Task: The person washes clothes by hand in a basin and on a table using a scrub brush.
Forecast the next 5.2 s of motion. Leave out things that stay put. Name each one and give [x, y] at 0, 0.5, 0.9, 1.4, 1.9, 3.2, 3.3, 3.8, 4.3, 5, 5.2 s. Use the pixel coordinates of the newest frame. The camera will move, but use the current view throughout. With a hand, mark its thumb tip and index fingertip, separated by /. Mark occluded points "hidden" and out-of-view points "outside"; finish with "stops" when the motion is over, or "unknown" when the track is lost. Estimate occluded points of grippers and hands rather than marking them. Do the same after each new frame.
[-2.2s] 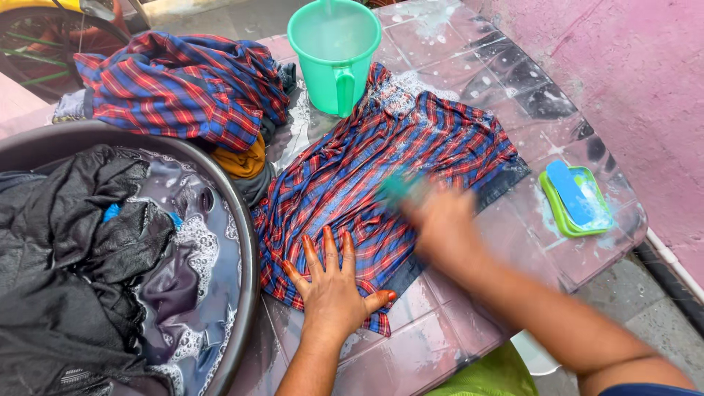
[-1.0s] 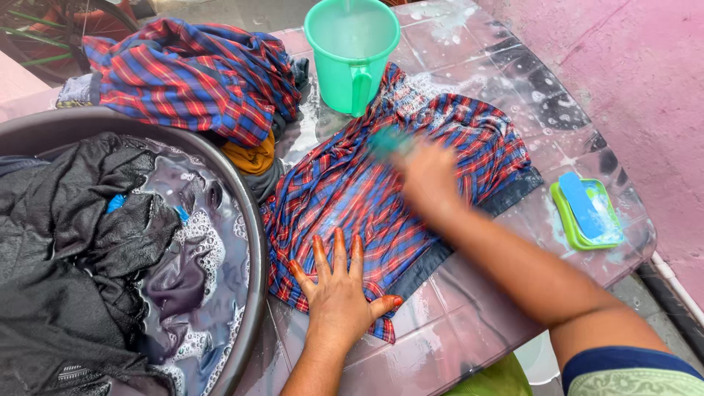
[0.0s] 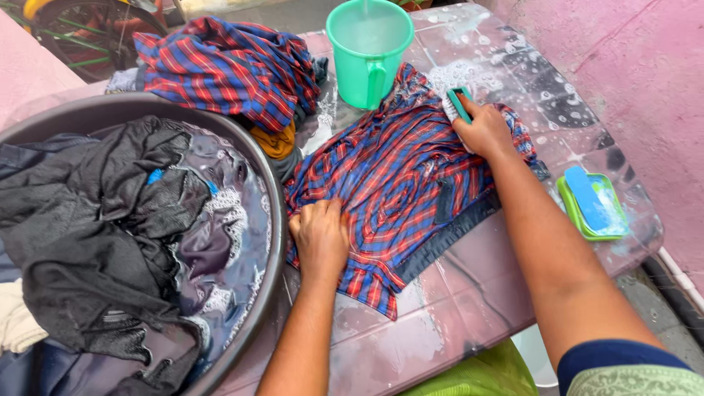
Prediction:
red and blue plaid garment: [398, 185] [409, 177] [424, 180] [428, 175] [436, 165] [445, 200] [436, 205] [441, 190] [425, 168] [399, 196] [401, 198]
teal scrub brush: [459, 106] [527, 136] [402, 144] [380, 163] [349, 201] [614, 96] [545, 120] [468, 108] [563, 124] [444, 134] [450, 113]
left hand: [348, 216]/[338, 201] [379, 234]/[347, 192] [396, 264]/[363, 223] [396, 268]/[361, 225] [395, 268]/[363, 226] [377, 237]/[370, 228] [372, 235]/[357, 212] [377, 221]/[375, 200] [379, 252]/[392, 237] [405, 276]/[353, 218] [403, 276]/[352, 219]
right hand: [458, 123]/[460, 98] [513, 136]/[531, 116] [422, 179]/[408, 159] [407, 201]/[383, 181] [383, 218]/[359, 202] [586, 119]/[625, 106] [531, 154]/[548, 137] [466, 136]/[465, 125] [531, 148]/[552, 120] [445, 162]/[428, 143] [452, 141]/[436, 133]

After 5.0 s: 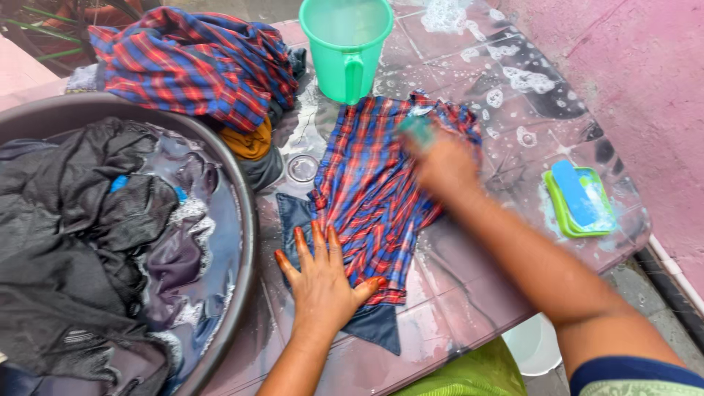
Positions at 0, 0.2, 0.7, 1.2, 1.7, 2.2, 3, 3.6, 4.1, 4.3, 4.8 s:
red and blue plaid garment: [374, 198] [377, 200] [378, 199] [384, 194] [388, 187] [382, 188] [386, 210] [401, 209] [401, 203] [389, 214] [404, 222]
teal scrub brush: [417, 133] [423, 112] [411, 101] [443, 92] [534, 192] stops
left hand: [382, 281]/[327, 223] [380, 281]/[326, 223] [379, 282]/[324, 223] [380, 279]/[322, 225] [380, 281]/[322, 224] [384, 289]/[327, 231] [383, 289]/[325, 228] [384, 290]/[328, 225] [384, 286]/[329, 226] [382, 283]/[327, 223] [360, 255]/[363, 234]
right hand: [422, 160]/[405, 140] [428, 138]/[412, 130] [419, 127]/[403, 107] [441, 113]/[446, 86] [439, 173]/[484, 129] [397, 106]/[409, 83] [389, 131]/[399, 141] [353, 235]/[364, 227] [352, 219]/[356, 208] [410, 138]/[411, 135] [429, 198]/[416, 170]

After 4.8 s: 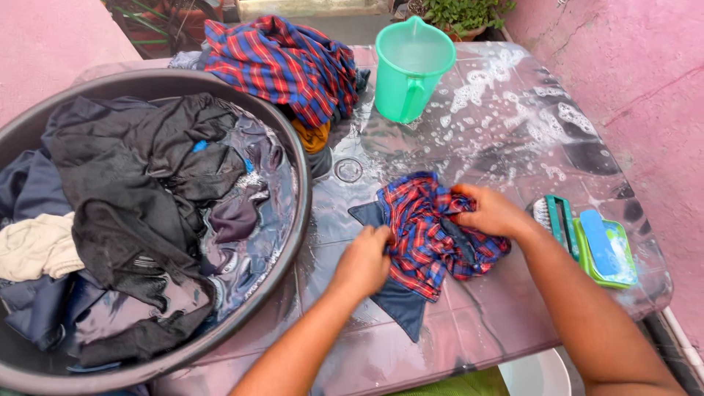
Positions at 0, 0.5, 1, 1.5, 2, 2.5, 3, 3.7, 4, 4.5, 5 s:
red and blue plaid garment: [429, 236] [441, 173] [397, 197] [377, 205] [411, 226] [413, 218] [442, 197] [481, 167] [387, 113] [262, 40] [255, 50]
left hand: [384, 256]/[390, 238] [372, 244]/[372, 237] [406, 261]/[376, 217] [406, 286]/[381, 239] [410, 287]/[387, 237] [410, 283]/[389, 234] [418, 231]/[396, 204] [474, 118]/[471, 103] unknown
right hand: [455, 221]/[448, 194] [583, 153]/[586, 137] [420, 135]/[443, 120] [380, 232]/[381, 217] [405, 194]/[406, 189] [440, 174]/[442, 167] [497, 158]/[508, 138] [536, 147]/[542, 139] [531, 151]/[536, 143] [506, 157]/[520, 141] [496, 147]/[504, 133]

